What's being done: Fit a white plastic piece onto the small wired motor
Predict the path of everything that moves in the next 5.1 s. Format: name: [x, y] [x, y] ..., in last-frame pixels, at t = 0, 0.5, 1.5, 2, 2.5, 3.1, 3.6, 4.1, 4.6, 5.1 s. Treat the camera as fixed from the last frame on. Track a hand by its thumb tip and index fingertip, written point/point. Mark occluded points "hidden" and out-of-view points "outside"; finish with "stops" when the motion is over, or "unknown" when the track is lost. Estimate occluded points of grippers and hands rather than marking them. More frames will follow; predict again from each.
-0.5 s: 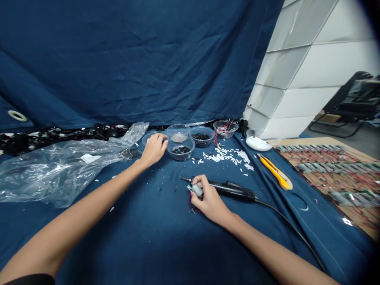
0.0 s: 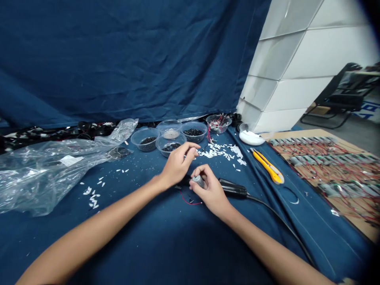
small silver motor with red wires: [198, 181] [189, 179] stops
left hand: [193, 152]/[198, 150] [194, 181]/[193, 183] [192, 178]/[195, 181] stops
right hand: [191, 183]/[195, 177] [191, 176]/[190, 175] [219, 156]/[216, 153] [226, 156]/[220, 151] [220, 154]/[220, 155] [219, 156]/[218, 156] [214, 160]/[211, 159] [213, 158]/[211, 158] [205, 156]/[203, 155] [212, 156]/[212, 156]

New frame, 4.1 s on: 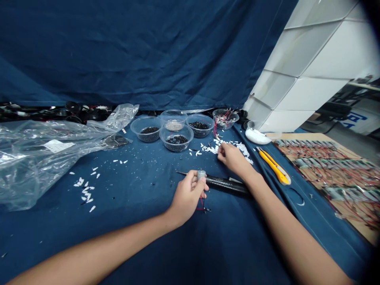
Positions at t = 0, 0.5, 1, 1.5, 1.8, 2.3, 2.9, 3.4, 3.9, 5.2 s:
right hand: [220, 154]/[219, 154] [216, 151]/[214, 151] [220, 152]/[220, 152] [203, 143]/[203, 144] [203, 143]/[203, 143] [203, 145]/[201, 144] [240, 150]/[238, 150] [229, 152]/[227, 151] [227, 153]/[227, 153] [225, 151]/[224, 151]

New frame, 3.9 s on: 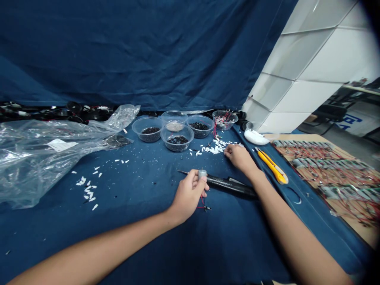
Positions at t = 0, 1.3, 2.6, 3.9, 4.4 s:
small white plastic piece: hidden hidden [213, 154] [204, 167] [204, 166]
right hand: [227, 153]/[226, 153] [225, 151]/[223, 151] [215, 151]/[216, 150] [205, 164]/[205, 166] [205, 162]/[205, 163]

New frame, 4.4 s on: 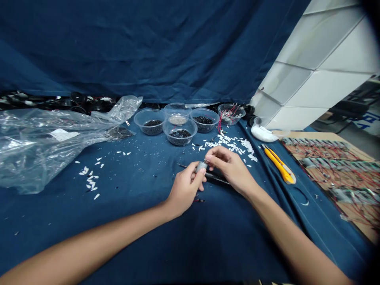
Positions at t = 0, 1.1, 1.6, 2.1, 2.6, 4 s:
small silver motor with red wires: [201, 168] [178, 160] [181, 169] [181, 164] [180, 161] hidden
left hand: [204, 169]/[207, 167] [188, 180]/[186, 148] [189, 172]/[189, 166] [185, 162]/[187, 165] [185, 156]/[187, 157] [213, 170]/[212, 191]
right hand: [207, 156]/[207, 158] [195, 186]/[195, 183] [198, 180]/[198, 178] [198, 178]/[191, 175] [196, 174]/[194, 172] unknown

